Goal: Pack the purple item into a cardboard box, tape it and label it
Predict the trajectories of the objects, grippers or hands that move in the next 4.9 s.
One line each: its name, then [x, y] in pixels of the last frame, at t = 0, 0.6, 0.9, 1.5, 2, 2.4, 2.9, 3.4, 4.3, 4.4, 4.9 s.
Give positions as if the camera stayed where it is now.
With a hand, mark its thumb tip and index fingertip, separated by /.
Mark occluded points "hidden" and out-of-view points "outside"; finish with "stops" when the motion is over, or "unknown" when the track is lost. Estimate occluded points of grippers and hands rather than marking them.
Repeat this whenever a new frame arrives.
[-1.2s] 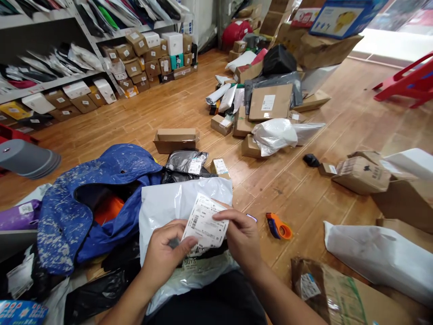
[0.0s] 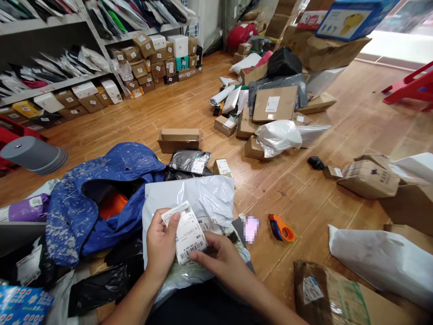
white printed shipping label: [187, 233] [193, 261] [190, 259] [188, 260] [189, 264] [191, 268] [190, 273] [190, 271] [184, 272] [183, 272] [179, 273]
left hand: [179, 212]/[175, 216] [202, 272]/[199, 248] [194, 253]/[188, 252] [195, 251]/[188, 249] [195, 253]/[190, 239] [202, 267]/[200, 242] [201, 266]/[199, 254] [201, 266]/[199, 255] [190, 280]/[206, 277] [190, 287]/[203, 287] [140, 259]/[137, 262]
right hand: [190, 249]/[190, 239] [195, 263]/[196, 262] [210, 255]/[205, 260] [206, 250]/[205, 256] [202, 261]/[210, 264] [202, 273]/[207, 272] [203, 264]/[202, 270] [200, 267]/[203, 270] [196, 277]/[201, 278] [197, 274]/[202, 278] [312, 246]/[310, 253]

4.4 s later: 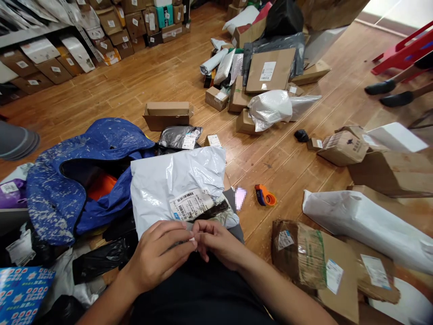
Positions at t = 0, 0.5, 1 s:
white printed shipping label: [177, 237] [173, 238] [236, 166]
translucent label backing paper: hidden [336, 260] [262, 257]
left hand: [185, 249]/[197, 247] [132, 230]/[129, 233] [195, 148]/[207, 150]
right hand: [191, 237]/[196, 240] [298, 201]/[295, 208] [255, 218]/[258, 223]

